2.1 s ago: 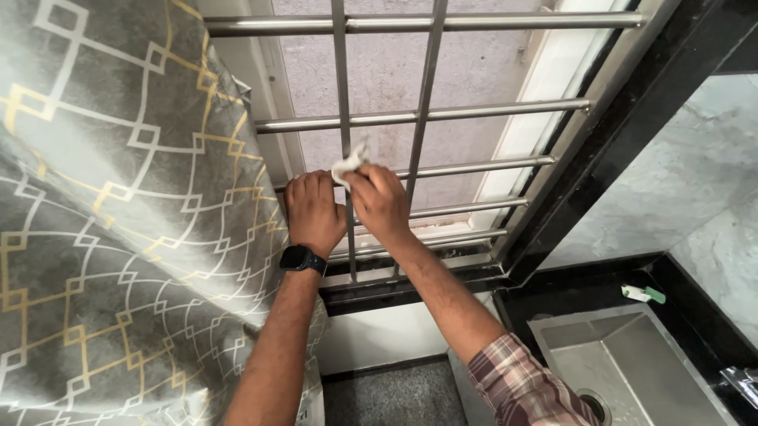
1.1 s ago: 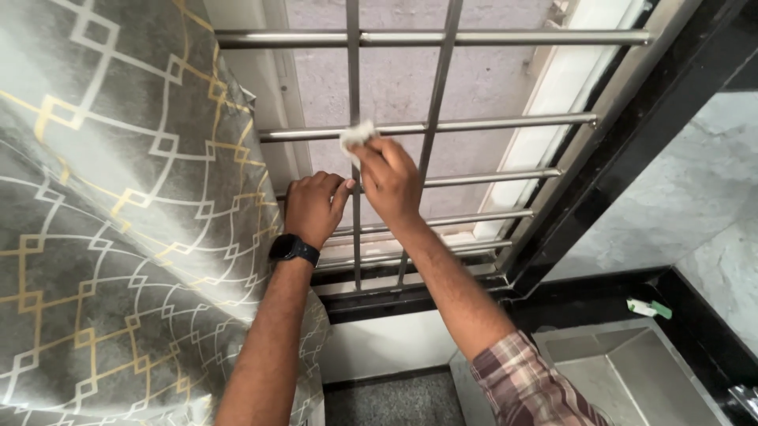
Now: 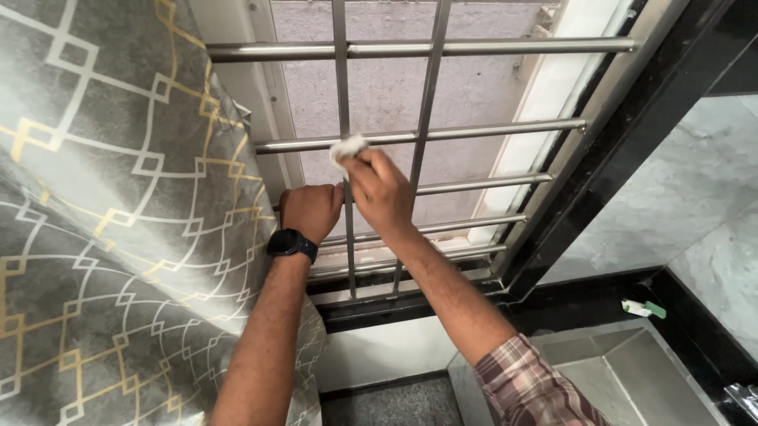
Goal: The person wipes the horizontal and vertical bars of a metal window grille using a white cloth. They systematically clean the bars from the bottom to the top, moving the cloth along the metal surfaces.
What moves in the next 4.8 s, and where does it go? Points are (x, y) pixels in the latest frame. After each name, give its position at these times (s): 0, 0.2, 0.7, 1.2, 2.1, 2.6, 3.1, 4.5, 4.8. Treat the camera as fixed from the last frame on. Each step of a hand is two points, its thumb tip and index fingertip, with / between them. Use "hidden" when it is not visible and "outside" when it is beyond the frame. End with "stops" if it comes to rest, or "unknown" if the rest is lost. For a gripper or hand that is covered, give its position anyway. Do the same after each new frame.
white cloth: (347, 150) (345, 187) (344, 171) (344, 167) (346, 169) (346, 156) (343, 172) (341, 97) (340, 137)
right hand: (351, 171)/(346, 157) (353, 202)/(337, 191) (350, 185)/(336, 176) (346, 183)/(334, 173) (347, 183)/(334, 170) (349, 178)/(335, 160) (351, 183)/(352, 172) (345, 124)/(338, 107) (347, 150)/(343, 141)

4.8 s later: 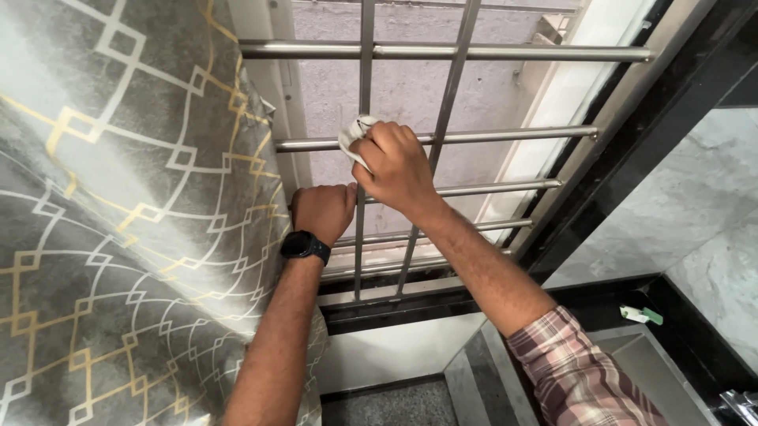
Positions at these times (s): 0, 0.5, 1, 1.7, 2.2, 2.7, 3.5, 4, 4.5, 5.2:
white cloth: (355, 137) (362, 116) (358, 177) (378, 191) (403, 190) (425, 209) (468, 184) (513, 181) (550, 177) (467, 183)
right hand: (362, 151)/(359, 142) (367, 149)/(352, 126) (369, 189)/(360, 177) (382, 214)/(375, 197) (406, 225)/(406, 193) (435, 221)/(433, 211) (479, 200)/(478, 183) (519, 198)/(514, 184) (537, 195)/(541, 181) (473, 204)/(471, 195)

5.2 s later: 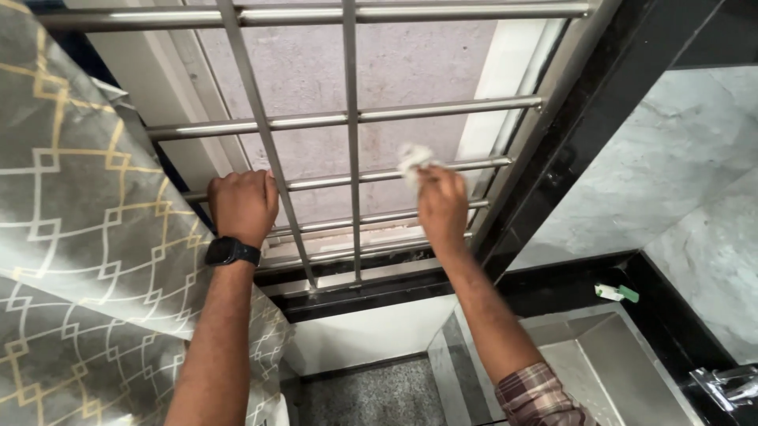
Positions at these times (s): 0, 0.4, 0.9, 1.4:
white cloth: (415, 162) (469, 154) stops
right hand: (422, 185)/(418, 176) (474, 174)/(470, 160) (477, 181)/(473, 165) (466, 174)/(471, 158)

